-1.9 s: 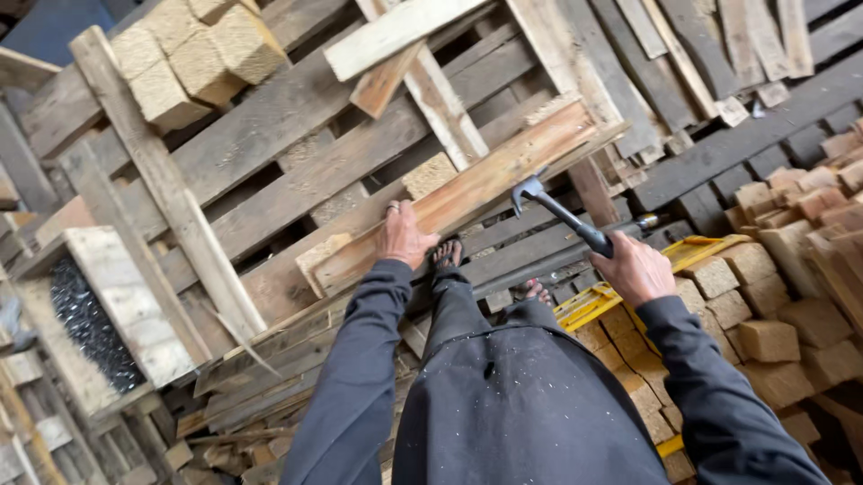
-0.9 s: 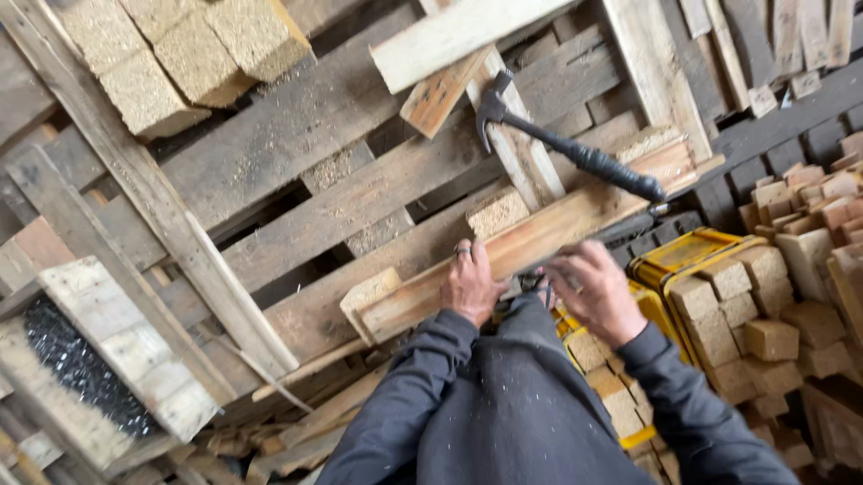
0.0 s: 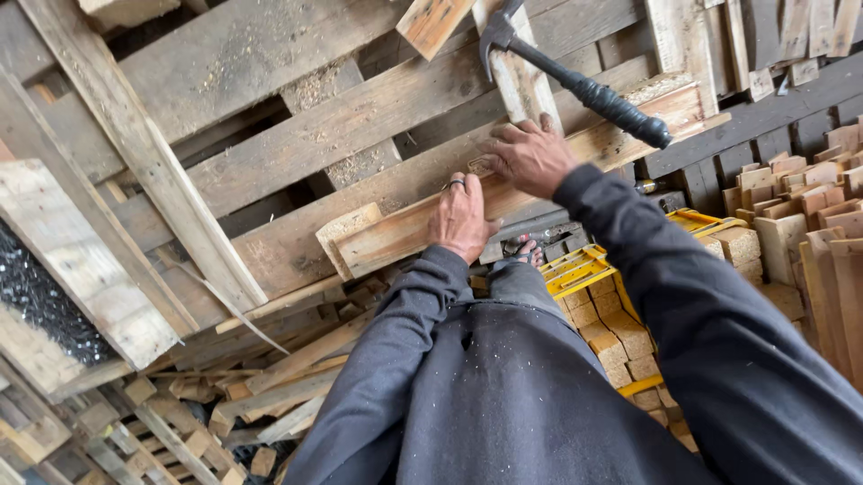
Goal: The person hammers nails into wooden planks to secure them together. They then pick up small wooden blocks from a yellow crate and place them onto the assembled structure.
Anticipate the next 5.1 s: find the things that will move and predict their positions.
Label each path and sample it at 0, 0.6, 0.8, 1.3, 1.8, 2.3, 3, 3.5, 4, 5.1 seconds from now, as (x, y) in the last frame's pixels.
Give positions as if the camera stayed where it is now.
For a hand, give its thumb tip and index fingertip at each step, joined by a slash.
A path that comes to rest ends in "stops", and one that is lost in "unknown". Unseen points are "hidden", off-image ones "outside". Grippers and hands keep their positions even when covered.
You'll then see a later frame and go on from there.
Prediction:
claw hammer with black wrapped handle: (566, 78) (566, 78) (566, 78) (566, 78) (566, 78) (566, 78) (566, 78) (558, 63) (593, 214) (712, 278)
small chipboard block: (483, 167) (491, 170) (494, 172) (498, 174) (502, 173) (506, 154) stops
left hand: (501, 223)/(471, 184) (500, 228)/(479, 174) (501, 228)/(484, 177) (503, 228)/(482, 184) (502, 227)/(482, 187) (504, 226)/(482, 186) (468, 203)/(481, 196) (499, 219)/(502, 215) (518, 155)/(510, 150) (490, 142)/(491, 141)
right hand: (490, 163)/(488, 149) (522, 211)/(472, 207) (517, 210)/(472, 202) (521, 211)/(477, 195) (525, 207)/(473, 196) (531, 221)/(497, 225) (564, 195)/(565, 196) (579, 94)/(605, 74) (581, 266)/(584, 272) (615, 282)/(610, 273)

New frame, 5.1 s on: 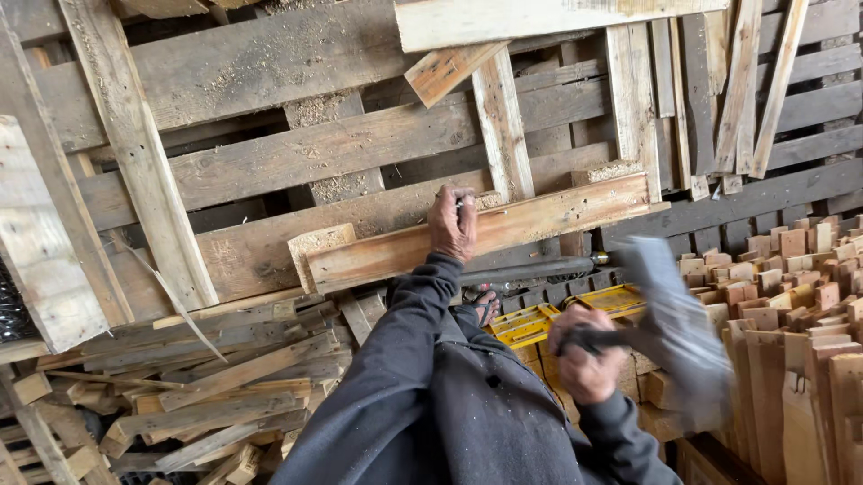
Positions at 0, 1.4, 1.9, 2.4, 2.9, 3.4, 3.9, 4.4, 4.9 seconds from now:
claw hammer with black wrapped handle: (641, 339) (792, 290) (597, 252) (535, 268) (544, 288) (703, 360) (796, 404) (774, 327) (551, 271)
left hand: (468, 194)/(470, 193) (462, 187)/(462, 185) (460, 173)/(454, 165) (456, 214)/(453, 225) (483, 237)/(481, 230) (465, 206)/(467, 194) (442, 165)/(437, 164) (433, 161)/(426, 157) (423, 151)/(425, 151)
right hand: (562, 334)/(558, 326) (714, 298)/(669, 284) (577, 305)/(573, 312) (527, 308)/(527, 318) (536, 334)/(531, 341) (605, 375)/(585, 348) (738, 398)/(687, 379) (678, 349)/(656, 334) (544, 323)/(548, 332)

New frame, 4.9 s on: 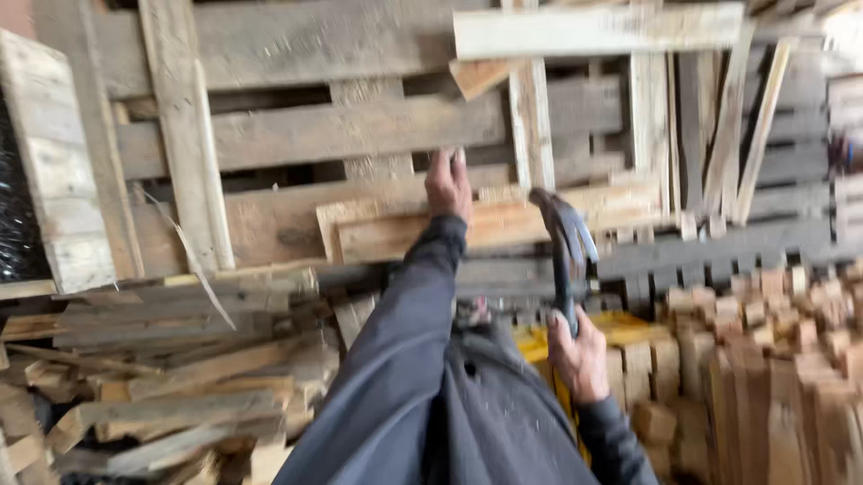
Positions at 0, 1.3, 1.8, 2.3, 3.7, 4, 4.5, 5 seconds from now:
claw hammer with black wrapped handle: (562, 269) (467, 248) (460, 173) (467, 182) stops
left hand: (459, 140)/(458, 142) (368, 294)/(355, 217) (370, 276)/(360, 206) (368, 276)/(351, 191) (352, 266)/(346, 216) (352, 265)/(346, 215) (358, 271)/(344, 218) (319, 262)/(327, 255)
right hand: (554, 317)/(556, 328) (440, 280)/(446, 293) (465, 225)/(485, 201) (396, 290)/(403, 266) (386, 258)/(385, 207) (388, 263)/(385, 213) (387, 266)/(388, 213) (409, 319)/(406, 297)

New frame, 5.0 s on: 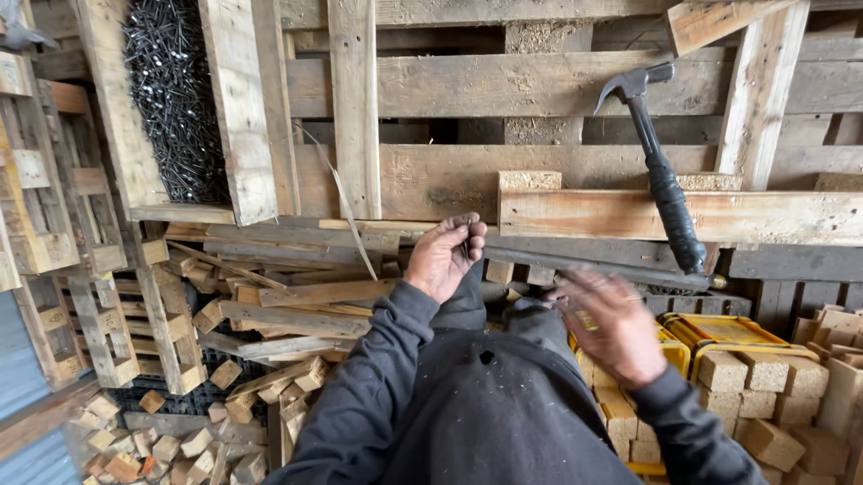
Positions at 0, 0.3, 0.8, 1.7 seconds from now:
claw hammer with black wrapped handle: (654, 159) (652, 152) (647, 222) (602, 268)
left hand: (462, 228)/(472, 221) (501, 217)/(514, 223) (516, 203)/(521, 221) (553, 188)/(552, 185)
right hand: (560, 311)/(562, 286) (642, 217)/(684, 205) (632, 276)/(631, 275) (595, 316)/(590, 319)

